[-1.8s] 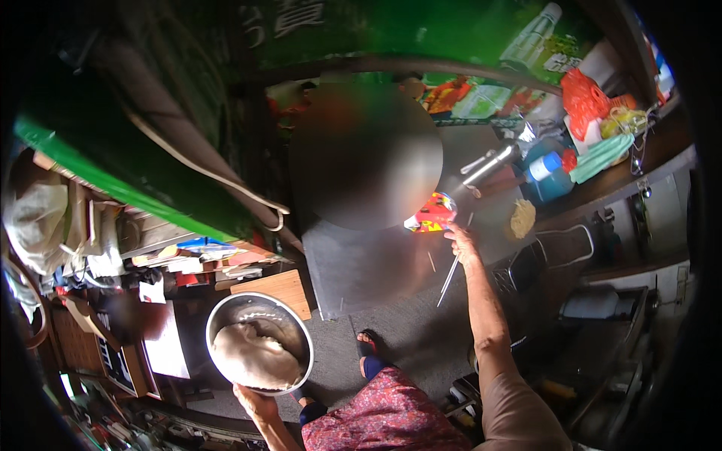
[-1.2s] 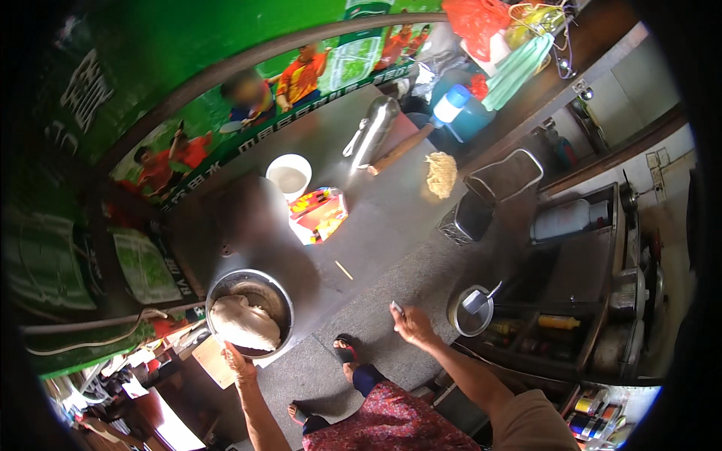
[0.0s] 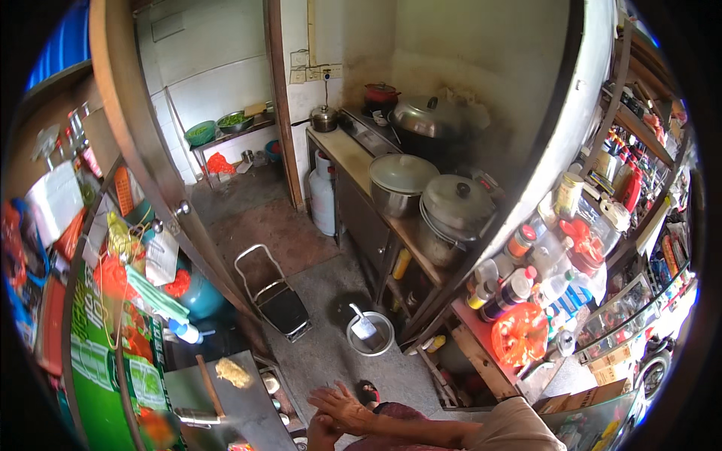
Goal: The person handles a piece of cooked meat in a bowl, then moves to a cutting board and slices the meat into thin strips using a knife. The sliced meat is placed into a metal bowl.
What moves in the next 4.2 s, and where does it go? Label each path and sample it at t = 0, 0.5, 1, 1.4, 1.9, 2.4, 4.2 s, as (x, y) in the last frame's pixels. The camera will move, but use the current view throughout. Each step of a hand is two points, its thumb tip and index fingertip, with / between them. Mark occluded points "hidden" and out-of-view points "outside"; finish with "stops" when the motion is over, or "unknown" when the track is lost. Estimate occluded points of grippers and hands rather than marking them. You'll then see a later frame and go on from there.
pair of metal chopsticks: hidden (272, 316) (257, 249) (252, 191) (226, 175) (213, 125) (238, 125)
wooden cutting board: (255, 109) (255, 109) (255, 109) (255, 109) (255, 109) (255, 109) (229, 169)
left hand: (325, 403)/(338, 398) (257, 299)/(263, 303) (253, 240)/(257, 244) (248, 189)/(252, 190) (222, 174)/(224, 174) (211, 123)/(213, 125) (235, 125)/(232, 126)
right hand: (320, 420)/(310, 399) (289, 330)/(289, 300) (299, 261)/(307, 259) (302, 200)/(310, 202) (248, 169)/(254, 172) (256, 123)/(256, 127) (221, 165)/(219, 169)

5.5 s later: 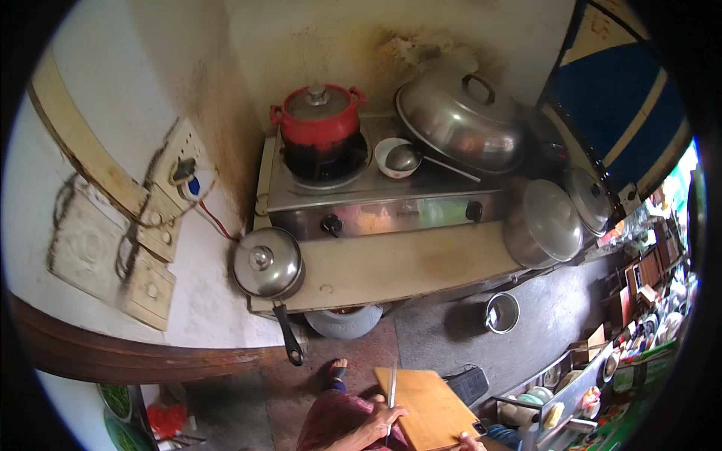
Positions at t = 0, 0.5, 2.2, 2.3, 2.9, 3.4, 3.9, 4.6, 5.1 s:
pair of metal chopsticks: (391, 391) (356, 410) (391, 387) (419, 376) (523, 350) (569, 351) (604, 329) (575, 314) (581, 317)
wooden cutting board: (431, 408) (380, 405) (408, 393) (429, 387) (500, 382) (543, 380) (603, 331) (579, 323) (579, 323)
left hand: (404, 412)/(397, 413) (387, 422)/(379, 426) (410, 408)/(401, 412) (422, 407)/(411, 410) (503, 384)/(500, 378) (557, 369)/(557, 366) (602, 343)/(595, 344) (582, 325)/(577, 327) (579, 329)/(574, 330)
right hand: (453, 439)/(447, 444) (335, 229)/(344, 221) (458, 382)/(471, 384) (467, 400)/(475, 402) (499, 413)/(481, 417) (529, 409)/(515, 409) (597, 324)/(589, 332) (567, 295)/(561, 307) (582, 304)/(576, 315)

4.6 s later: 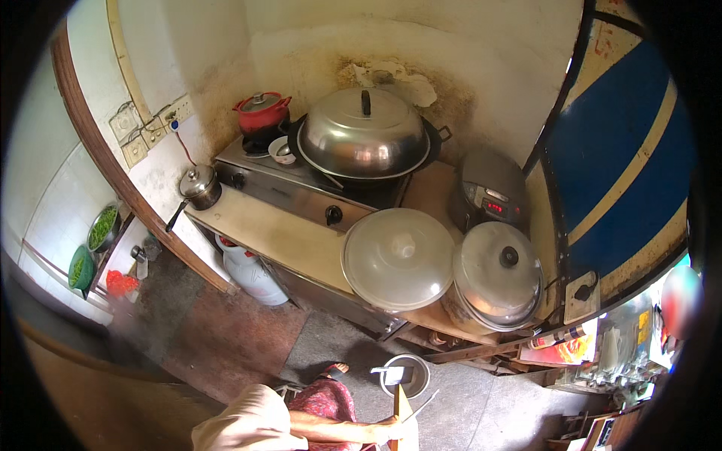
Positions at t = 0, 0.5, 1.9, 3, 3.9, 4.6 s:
pair of metal chopsticks: (417, 410) (422, 419) outside outside outside outside
wooden cutting board: (404, 419) (410, 423) (452, 443) outside outside outside
left hand: (414, 429)/(410, 427) (404, 429)/(402, 426) outside outside outside outside
right hand: (423, 382)/(411, 390) (448, 411)/(434, 418) outside outside outside outside

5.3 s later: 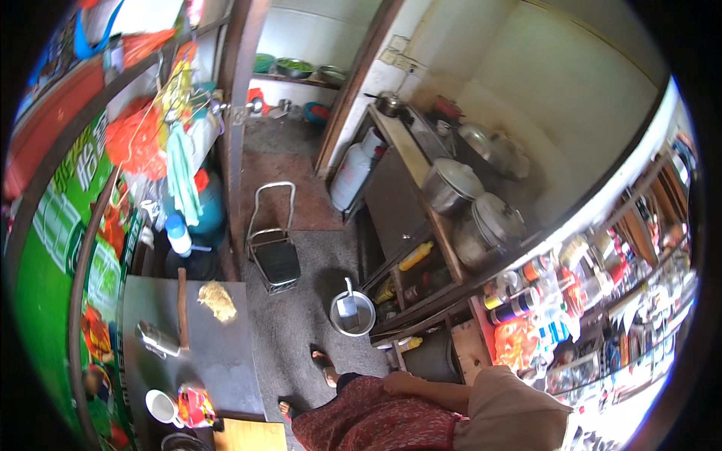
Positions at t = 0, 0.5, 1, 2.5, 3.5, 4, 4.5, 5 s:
metal ladle: hidden hidden hidden (454, 145) (447, 150) (445, 136) (410, 130) (432, 119)
left hand: (182, 410)/(175, 412) (185, 380)/(178, 382) (227, 305)/(217, 307) (301, 151)/(295, 151) (356, 127)/(352, 129) (372, 129)/(370, 131) (386, 130)/(386, 130) (403, 120)/(407, 122)
right hand: (388, 389)/(390, 388) (372, 376)/(377, 377) (369, 335)/(374, 340) (392, 167)/(398, 171) (446, 169)/(450, 172) (440, 152)/(444, 154) (399, 140)/(394, 144) (406, 122)/(402, 123)

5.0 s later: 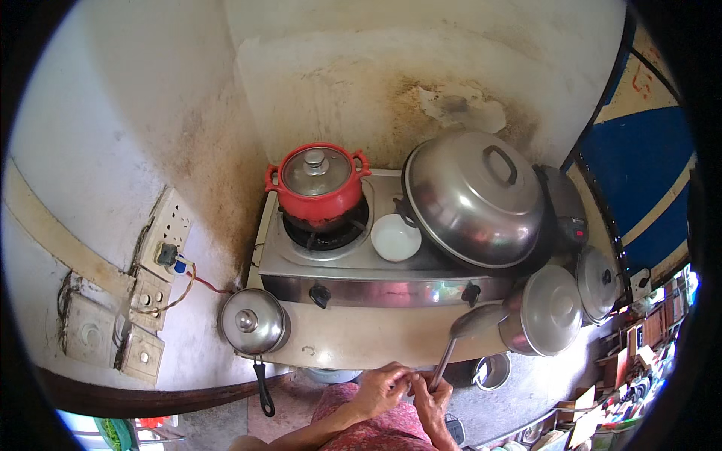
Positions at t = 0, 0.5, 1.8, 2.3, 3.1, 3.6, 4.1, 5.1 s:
metal ladle: (460, 334) (479, 181) (431, 179) (387, 82) (463, 239) (465, 338) (477, 427) (567, 435)
glass pot lid with knob: (316, 170) (324, 162) (309, 148) (299, 134) (319, 168) (332, 170) (325, 169) (325, 169)
left hand: (406, 378)/(413, 369) (345, 178)/(343, 176) (316, 135)/(297, 132) (306, 120)/(286, 120) (324, 161)/(313, 148) (330, 177)/(311, 169) (393, 421)/(385, 410) (520, 396)/(518, 389)
right hand: (418, 374)/(414, 381) (413, 250)/(411, 248) (408, 255)/(409, 250) (348, 162)/(355, 166) (407, 300)/(402, 309) (419, 378)/(415, 384) (437, 450)/outside (525, 445)/(516, 445)

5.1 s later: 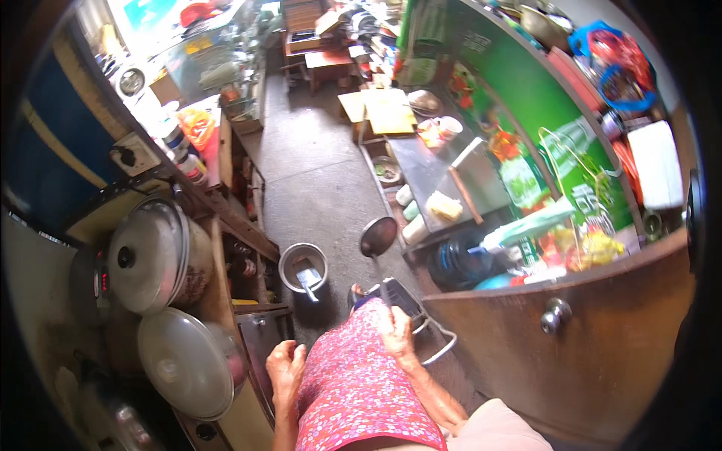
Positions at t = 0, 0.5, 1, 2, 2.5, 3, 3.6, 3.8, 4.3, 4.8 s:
metal ladle: (378, 250) (260, 208) outside outside outside outside hidden hidden hidden hidden
left hand: (304, 347)/(297, 344) (323, 328)/(318, 332) (323, 412)/(324, 414) (326, 439)/(327, 441) (326, 428)/(329, 429) (330, 427)/(330, 429) (317, 372)/(312, 374) (319, 333)/(312, 335) (356, 199)/(350, 202) (327, 258)/(327, 262)
right hand: (384, 309)/(383, 315) (336, 234)/(334, 233) (257, 423)/(249, 417) (193, 432)/(186, 435) (188, 423)/(178, 414) (192, 409)/(179, 399) (320, 331)/(318, 325) (348, 270)/(352, 268) (431, 202)/(436, 205) (430, 202)/(432, 204)

